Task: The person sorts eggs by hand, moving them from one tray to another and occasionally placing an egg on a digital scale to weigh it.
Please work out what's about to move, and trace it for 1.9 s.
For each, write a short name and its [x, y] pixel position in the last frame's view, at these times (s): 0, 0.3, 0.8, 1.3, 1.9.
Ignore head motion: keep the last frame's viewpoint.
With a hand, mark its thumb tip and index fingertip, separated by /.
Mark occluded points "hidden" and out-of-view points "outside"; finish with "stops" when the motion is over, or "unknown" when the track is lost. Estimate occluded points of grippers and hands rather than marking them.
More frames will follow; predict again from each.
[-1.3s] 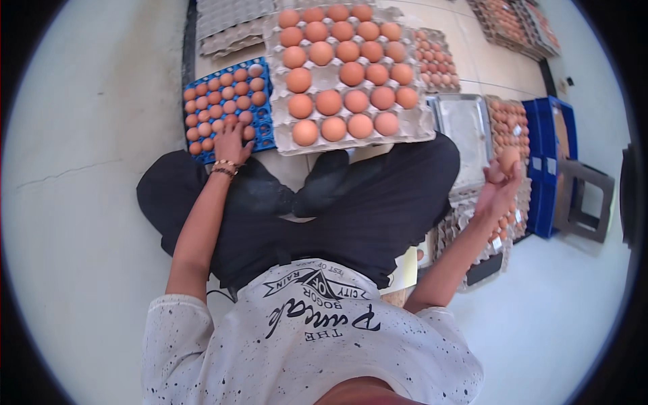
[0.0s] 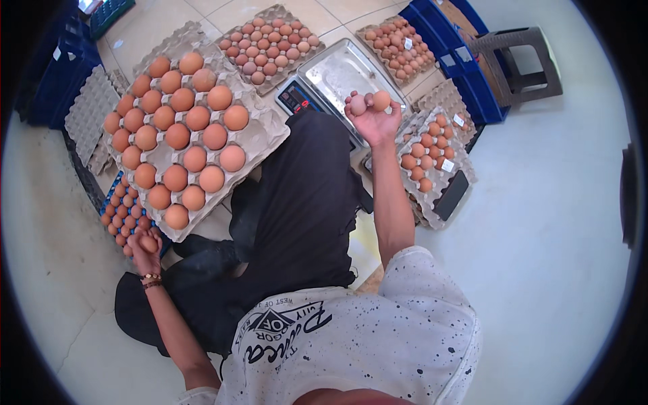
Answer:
light brown egg: [381, 100] [368, 90] [355, 89] [293, 19] [271, 12]
pale pinkish egg: [357, 104] [348, 100] [352, 105] [299, 34] hidden
left hand: [135, 233]/[142, 226] [148, 234]/[144, 237] [143, 245]/[142, 243] [144, 248]/[145, 244] [160, 251]/[150, 250]
right hand: [391, 97]/[370, 100] [384, 92]/[364, 96] [357, 85]/[348, 89] [299, 17]/[291, 22] [269, 14]/[273, 18]

